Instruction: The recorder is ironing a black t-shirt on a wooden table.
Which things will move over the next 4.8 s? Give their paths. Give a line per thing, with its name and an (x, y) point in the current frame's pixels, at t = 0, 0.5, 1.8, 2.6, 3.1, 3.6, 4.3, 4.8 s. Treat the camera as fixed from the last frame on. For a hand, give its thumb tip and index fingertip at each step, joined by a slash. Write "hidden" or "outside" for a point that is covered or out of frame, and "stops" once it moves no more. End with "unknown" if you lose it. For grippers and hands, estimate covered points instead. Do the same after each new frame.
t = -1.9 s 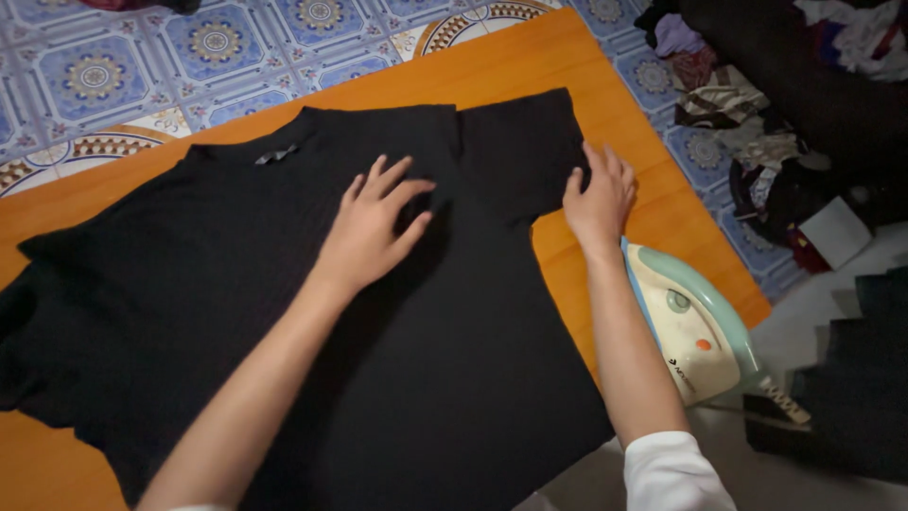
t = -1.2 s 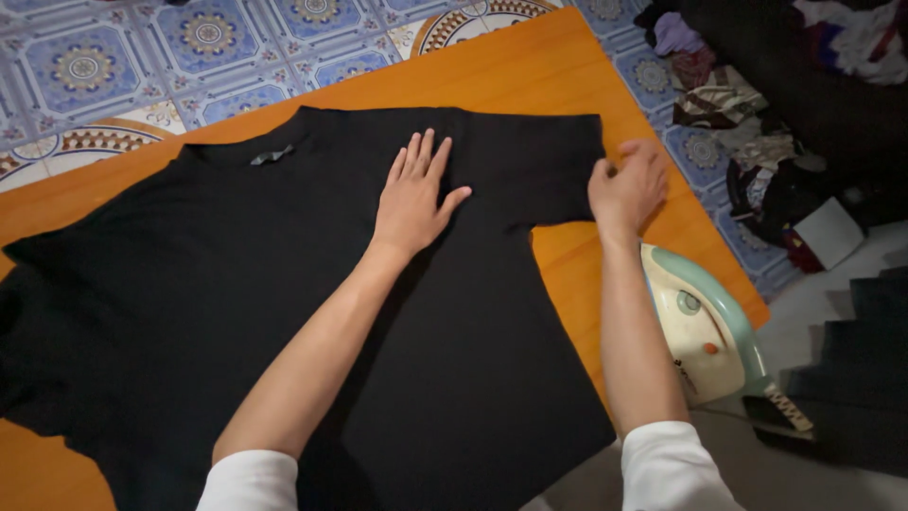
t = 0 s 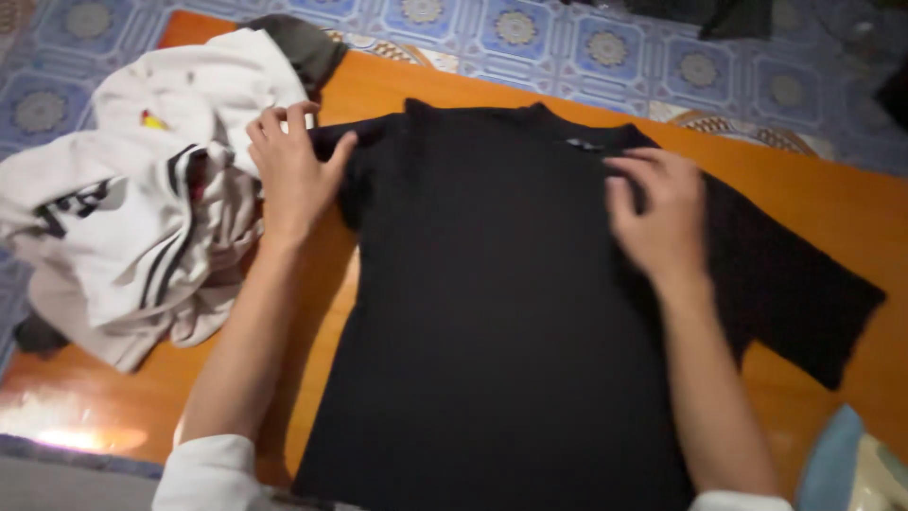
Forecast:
cream, green and blue iron: (858, 473) (858, 473) (858, 473) (858, 473) (858, 473) (858, 473) (858, 473) (882, 449)
left hand: (349, 139)/(315, 107) (350, 131)/(321, 105) (387, 221)/(368, 165) (469, 246)/(467, 189) (443, 357)/(463, 303) (435, 393)/(457, 342) (455, 203)/(458, 172) (411, 170)/(418, 143)
right hand: (616, 187)/(613, 167) (328, 220)/(356, 199) (374, 184)/(353, 136) (479, 157)/(471, 124) (503, 201)/(494, 168) (564, 356)/(559, 311) (890, 370)/outside (882, 421)/outside

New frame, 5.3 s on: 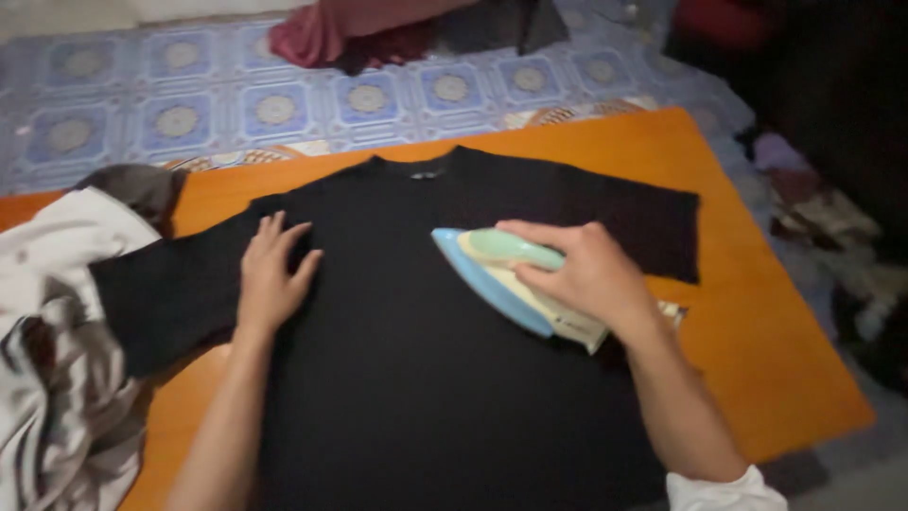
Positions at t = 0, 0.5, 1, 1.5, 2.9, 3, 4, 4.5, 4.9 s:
cream, green and blue iron: (522, 284) (431, 310) (398, 336) (438, 286) (388, 384) (389, 389) (395, 381) (398, 378) (399, 392)
right hand: (521, 277)/(504, 227) (440, 305)/(415, 273) (409, 340)/(381, 309) (445, 279)/(422, 247) (411, 405)/(381, 382) (408, 412)/(372, 388) (407, 397)/(378, 372) (403, 400)/(374, 375) (396, 416)/(366, 395)

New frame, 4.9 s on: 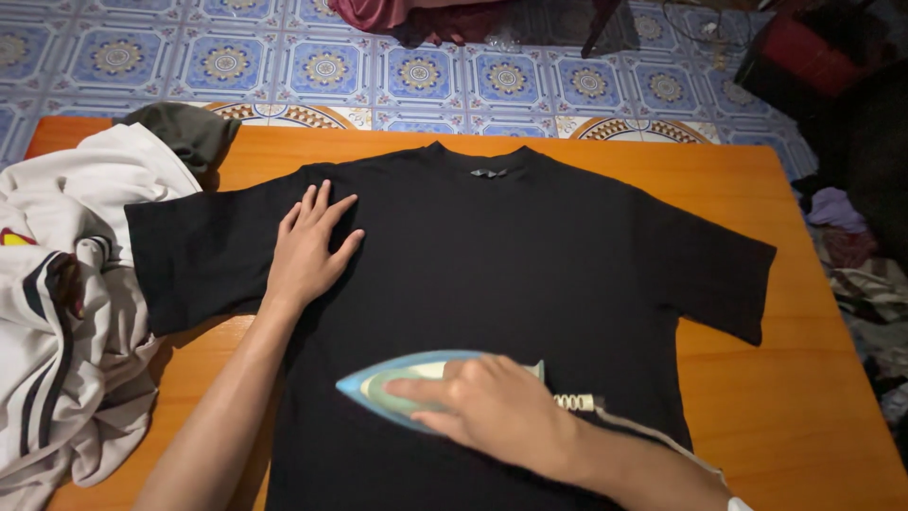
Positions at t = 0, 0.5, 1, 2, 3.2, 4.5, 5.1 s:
cream, green and blue iron: (434, 395) (490, 312) (427, 415) (450, 375) (467, 345) (516, 291) (469, 347)
right hand: (420, 417)/(390, 389) (473, 306)/(453, 267) (422, 454)/(379, 426) (439, 396)/(406, 371) (459, 351)/(434, 325) (505, 284)/(489, 245) (460, 357)/(426, 327)

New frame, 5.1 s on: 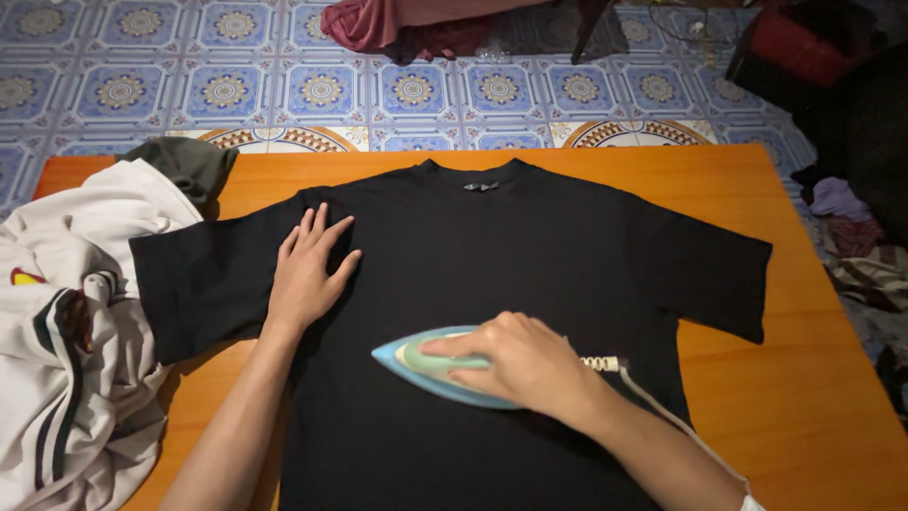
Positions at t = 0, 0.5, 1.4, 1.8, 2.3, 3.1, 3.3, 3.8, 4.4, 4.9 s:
cream, green and blue iron: (465, 365) (506, 312) (488, 324) (465, 355) (485, 328) (466, 362) (481, 332) (492, 323) (467, 354) (493, 325)
right hand: (457, 375)/(423, 346) (498, 308)/(478, 271) (480, 321)/(457, 287) (461, 366)/(438, 336) (480, 324)/(457, 295) (458, 369)/(427, 338) (479, 331)/(454, 300) (485, 324)/(466, 289) (459, 356)/(434, 330) (485, 325)/(467, 290)

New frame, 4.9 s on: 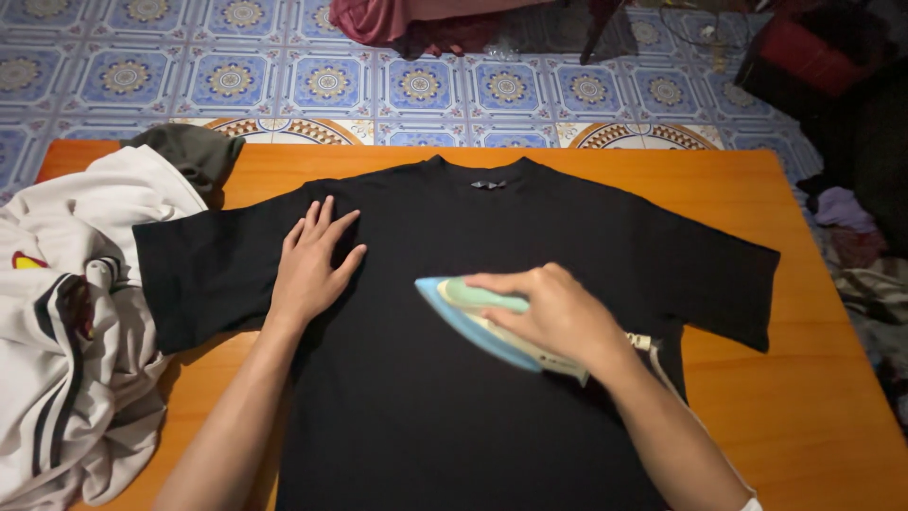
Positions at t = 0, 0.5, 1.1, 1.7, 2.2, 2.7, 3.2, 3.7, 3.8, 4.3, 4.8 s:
cream, green and blue iron: (499, 321) (478, 342) (559, 273) (488, 335) (505, 307) (458, 373) (492, 338) (504, 329) (504, 328) (465, 428) (484, 386)
left hand: (363, 249)/(357, 214) (362, 247)/(356, 213) (364, 247)/(358, 214) (364, 244)/(357, 210) (363, 243)/(356, 208) (360, 243)/(355, 209) (379, 308)/(391, 269) (372, 428)/(365, 360) (370, 431)/(364, 360) (404, 271)/(387, 211) (404, 264)/(379, 223)
right hand: (492, 322)/(474, 286) (471, 344)/(447, 314) (550, 257)/(543, 218) (480, 342)/(457, 306) (491, 304)/(474, 264) (451, 379)/(423, 347) (477, 335)/(459, 296) (486, 323)/(467, 281) (489, 321)/(468, 280) (471, 441)/(433, 407) (483, 382)/(455, 349)

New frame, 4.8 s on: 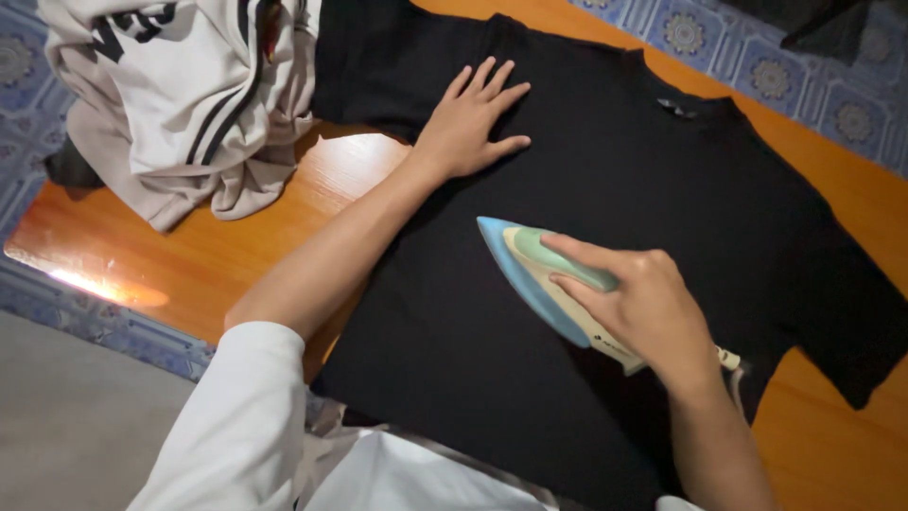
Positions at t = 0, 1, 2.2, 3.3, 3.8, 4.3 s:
cream, green and blue iron: (562, 288) (518, 311) (547, 285) (556, 282) (631, 248) (575, 245)
left hand: (523, 140)/(523, 83) (521, 141)/(520, 83) (519, 138)/(523, 76) (519, 120)/(533, 76) (523, 125)/(525, 81) (530, 113)/(545, 62)
right hand: (563, 284)/(553, 239) (523, 321)/(506, 276) (547, 294)/(539, 248) (550, 289)/(535, 252) (626, 239)/(624, 193) (569, 245)/(566, 200)

